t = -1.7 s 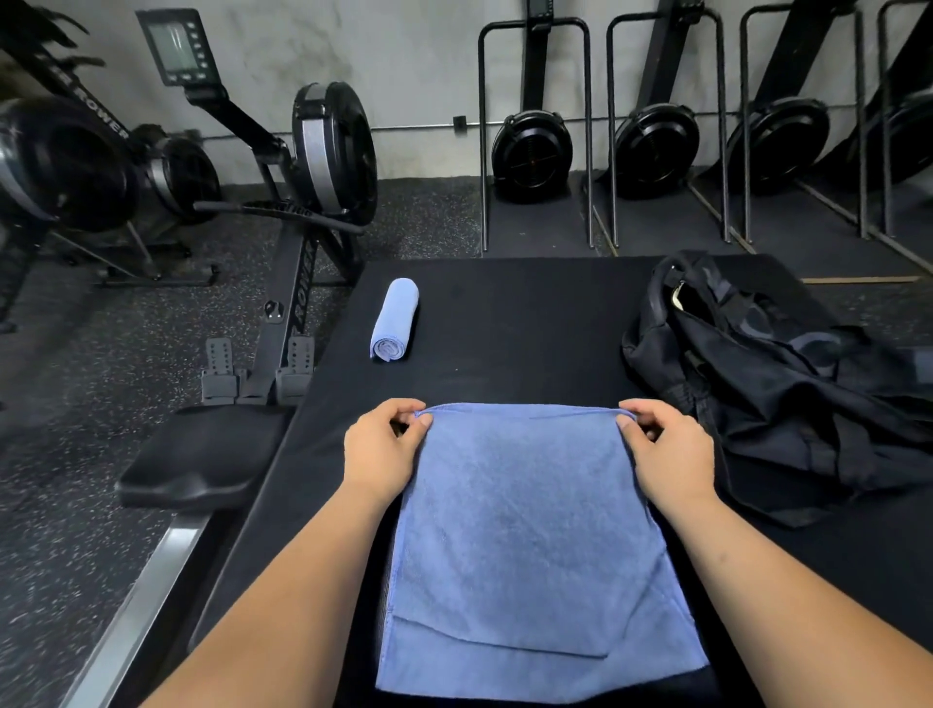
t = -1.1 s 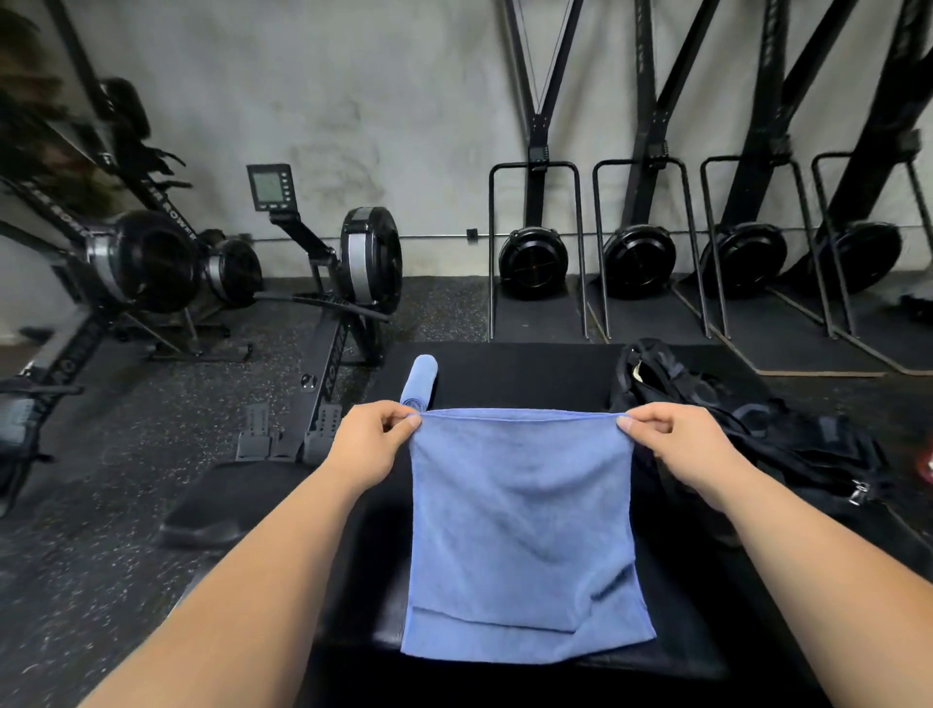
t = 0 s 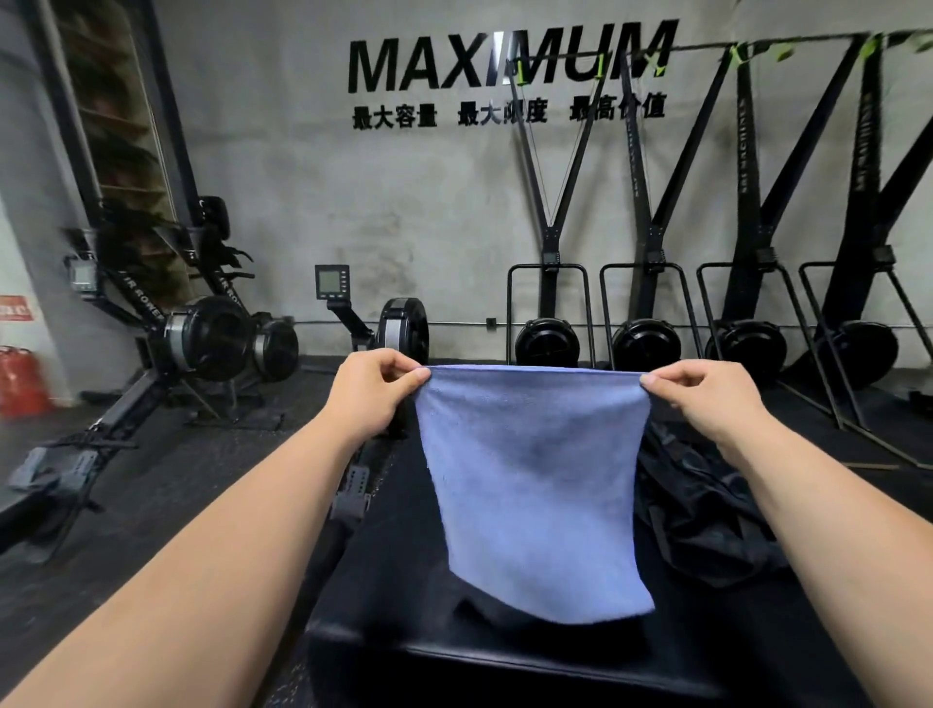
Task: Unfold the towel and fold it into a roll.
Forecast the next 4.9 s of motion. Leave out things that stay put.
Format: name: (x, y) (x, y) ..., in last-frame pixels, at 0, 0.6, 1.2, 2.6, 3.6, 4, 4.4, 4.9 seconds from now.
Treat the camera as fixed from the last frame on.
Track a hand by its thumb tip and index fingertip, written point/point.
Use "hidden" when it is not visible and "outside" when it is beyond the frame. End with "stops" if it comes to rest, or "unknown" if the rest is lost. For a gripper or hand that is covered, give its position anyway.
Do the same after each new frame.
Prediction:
blue towel: (536, 485) (538, 465) (531, 584) (530, 571) (532, 579) (532, 568) (533, 563) (531, 559)
left hand: (424, 373)/(419, 378) (419, 375)/(426, 384) (439, 481)/(445, 487) (518, 571)/(508, 559) (491, 699)/(491, 631) (480, 636)/(490, 626) (473, 618)/(476, 613) (457, 593)/(453, 597)
right hand: (640, 380)/(647, 384) (665, 384)/(669, 396) (618, 484)/(613, 488) (546, 576)/(553, 545) outside/(579, 642) (601, 639)/(600, 631) (607, 616)/(607, 606) (624, 596)/(622, 593)

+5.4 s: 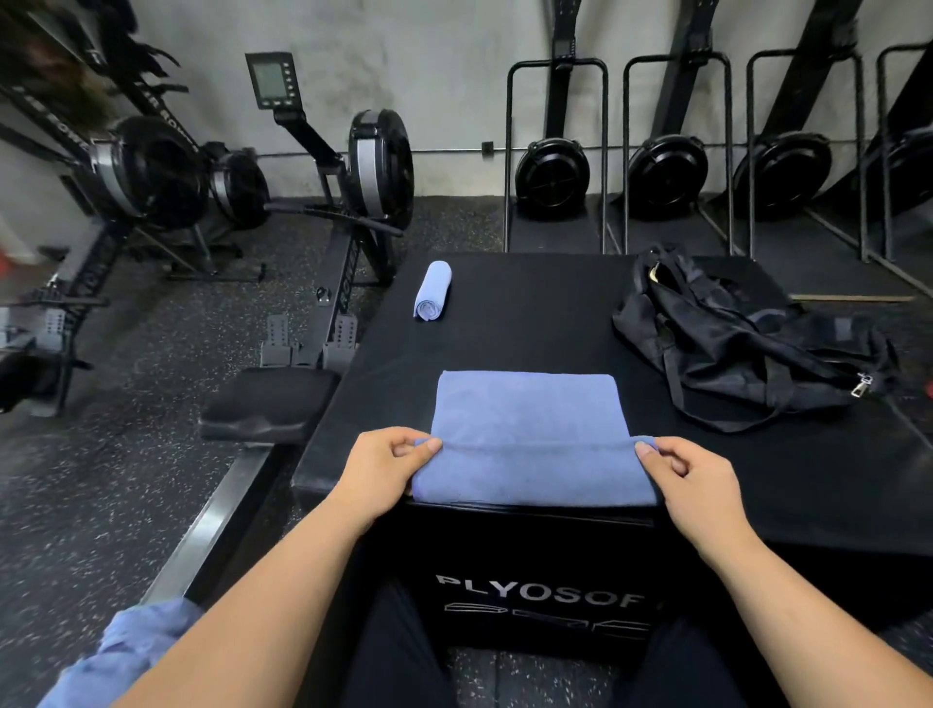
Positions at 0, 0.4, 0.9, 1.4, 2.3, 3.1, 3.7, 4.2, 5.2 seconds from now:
blue towel: (531, 441) (535, 422) (533, 415) (528, 412) (528, 417) (528, 413) (546, 400) (550, 403) (554, 405)
left hand: (435, 443)/(438, 450) (436, 383)/(434, 370) (449, 406)/(448, 388) (449, 411)/(439, 379) (498, 418)/(472, 379) (483, 427)/(475, 399) (509, 463)/(508, 426) (513, 452)/(520, 429) (505, 450)/(503, 447)
right hand: (642, 450)/(639, 450) (628, 387)/(624, 387) (620, 404)/(607, 385) (614, 408)/(613, 385) (546, 420)/(563, 388) (532, 428)/(527, 400) (534, 435)/(541, 405) (571, 445)/(572, 416) (580, 478)/(587, 462)

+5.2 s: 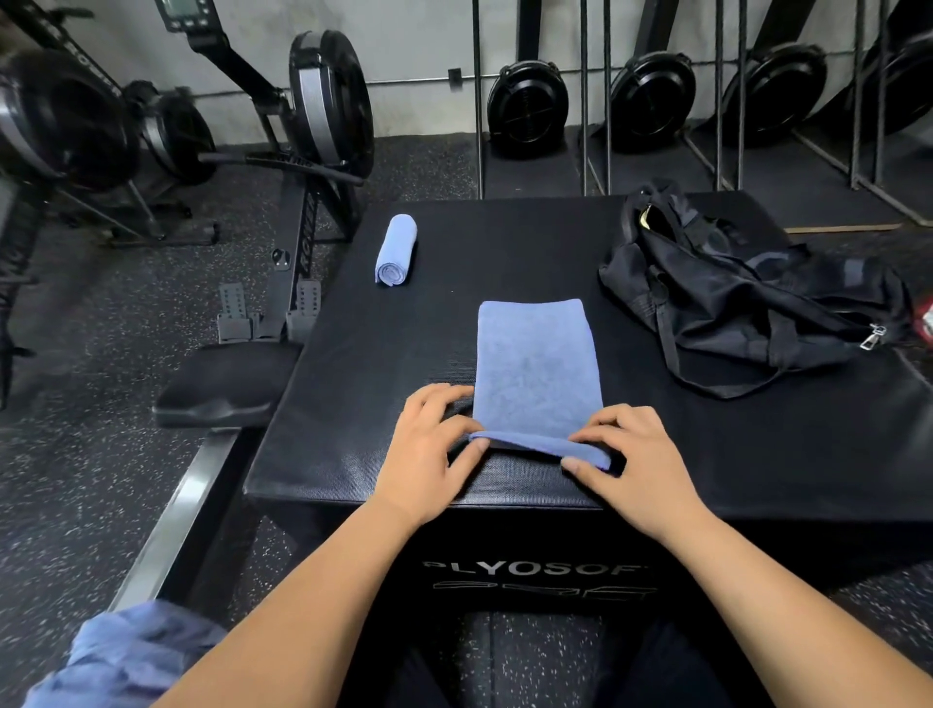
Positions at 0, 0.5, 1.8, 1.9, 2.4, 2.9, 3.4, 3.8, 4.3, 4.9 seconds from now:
left hand: (484, 437)/(481, 434) (478, 427)/(470, 441) (473, 424)/(472, 437) (475, 423)/(471, 440) (477, 430)/(473, 419) (477, 424)/(471, 418) (470, 417)/(460, 406) (483, 430)/(471, 402) (472, 420)/(467, 427) (469, 417)/(469, 395)
right hand: (568, 463)/(575, 444) (587, 443)/(586, 423) (590, 434)/(599, 439) (589, 433)/(602, 438) (598, 421)/(596, 420) (596, 430)/(596, 414) (587, 409)/(600, 397) (591, 416)/(593, 402) (597, 415)/(599, 418) (592, 416)/(592, 394)

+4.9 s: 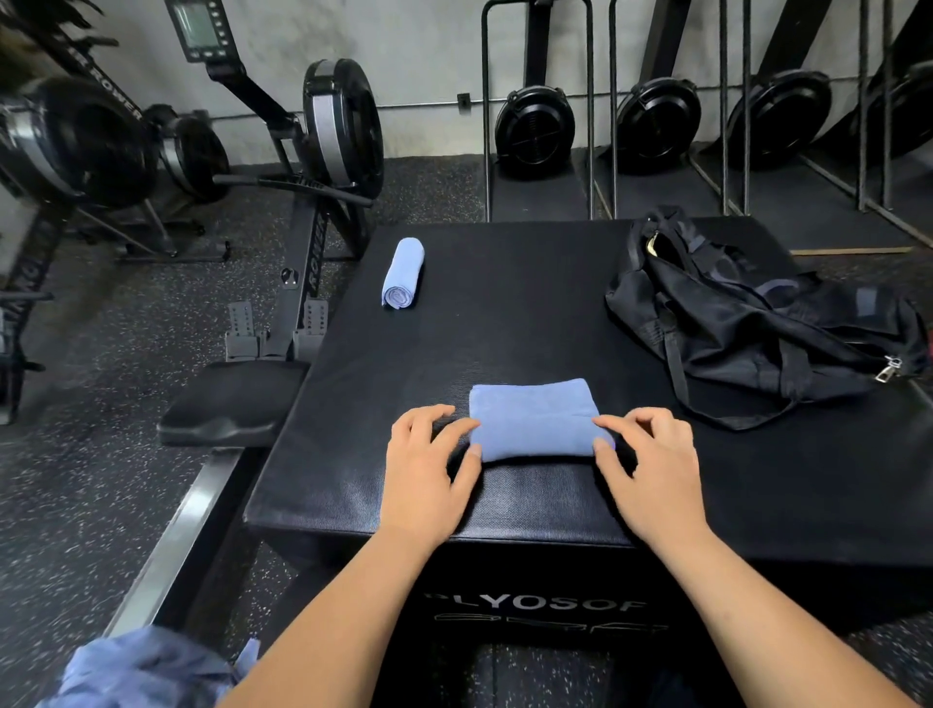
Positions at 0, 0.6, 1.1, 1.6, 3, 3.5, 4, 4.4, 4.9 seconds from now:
blue towel: (535, 423) (538, 451) (534, 433) (519, 422) (447, 295) (433, 273) stops
left hand: (474, 447)/(474, 424) (472, 448)/(467, 469) (473, 422)/(478, 415) (488, 424)/(482, 398) (413, 376)/(391, 345) (411, 377)/(389, 351) (410, 380)/(392, 359) (381, 387)/(363, 361) (215, 517)/(185, 480)
right hand: (599, 447)/(600, 424) (599, 455)/(613, 465) (599, 425)/(582, 414) (546, 453)/(563, 445) (448, 322)/(451, 293) (434, 297)/(438, 270) (436, 309)/(435, 274) (410, 341)/(400, 303) (249, 462)/(239, 408)

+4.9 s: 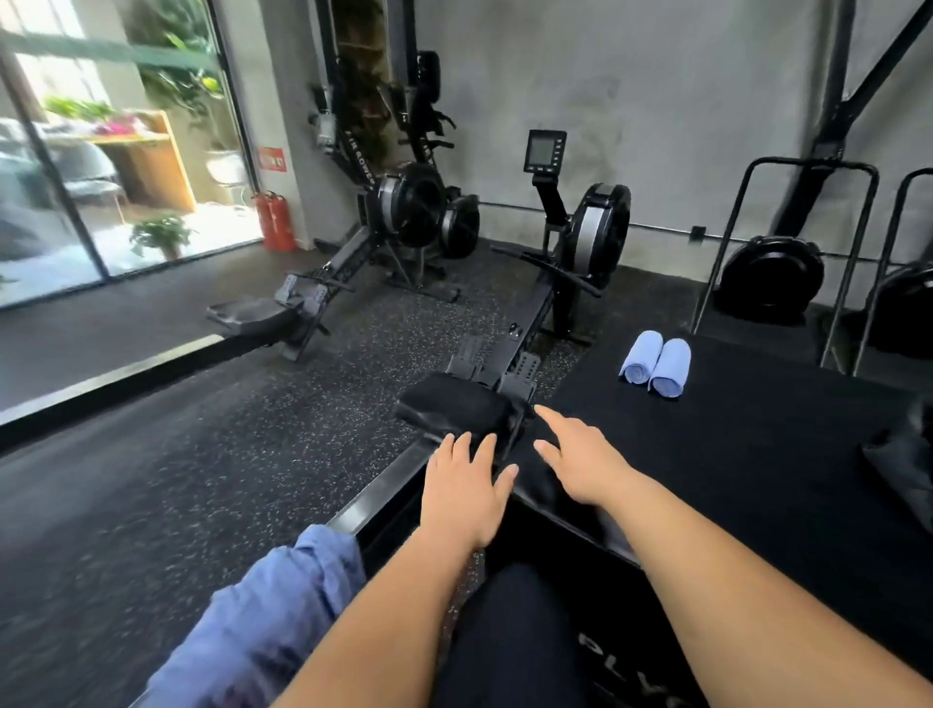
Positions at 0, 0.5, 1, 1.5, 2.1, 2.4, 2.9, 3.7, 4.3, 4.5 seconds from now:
blue towel with printed lettering: (329, 562) (329, 562) (329, 562) (329, 562) (329, 562) (327, 567) (317, 528) (491, 467) (723, 505) (737, 584)
left hand: (513, 465)/(488, 434) (367, 581)/(344, 552) (298, 656)/(274, 632) (287, 652)/(266, 618) (299, 620)/(287, 585) (298, 623)/(288, 583) (292, 544)/(282, 520) (434, 440)/(433, 440) (708, 358)/(708, 352) (684, 475)/(694, 462)
right hand: (537, 440)/(537, 402) (386, 548)/(390, 503) (322, 630)/(323, 587) (315, 636)/(314, 600) (309, 594)/(312, 568) (330, 562)/(321, 553) (328, 501)/(310, 495) (522, 401)/(512, 399) (838, 419)/(821, 412) (849, 540)/(835, 542)

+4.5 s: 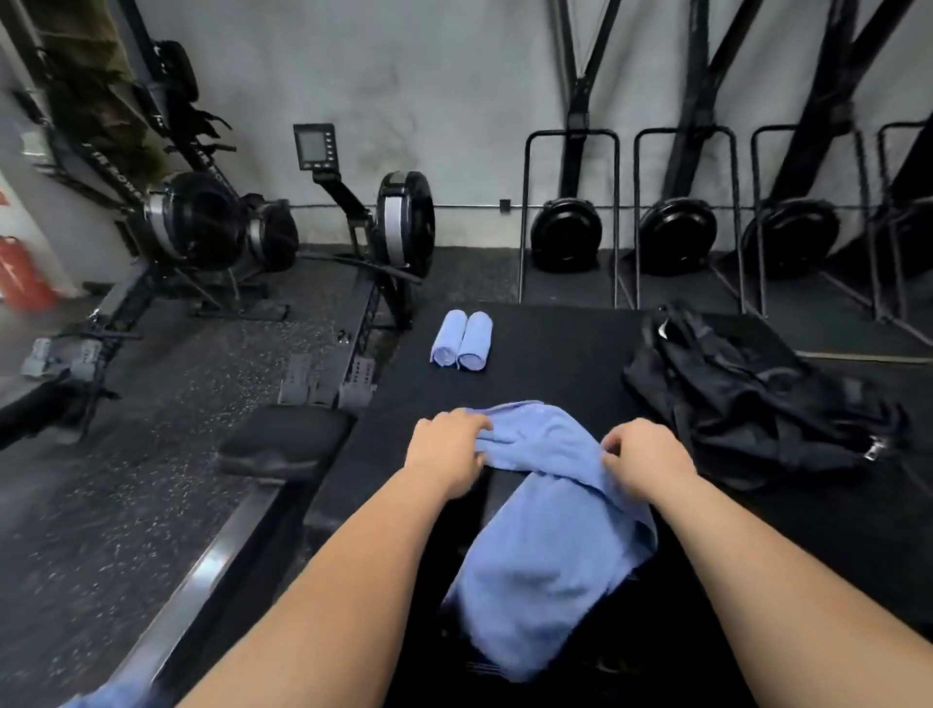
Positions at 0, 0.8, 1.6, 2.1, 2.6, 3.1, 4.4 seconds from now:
left hand: (480, 448)/(489, 432) (489, 450)/(480, 425) (529, 466)/(509, 456) (493, 447)/(482, 423) (489, 446)/(512, 433) (538, 480)/(525, 456) (502, 470)/(506, 467)
right hand: (610, 459)/(603, 463) (562, 435)/(553, 431) (593, 467)/(584, 441) (593, 456)/(604, 442) (515, 469)/(529, 462) (567, 438)/(576, 442) (601, 454)/(598, 441)

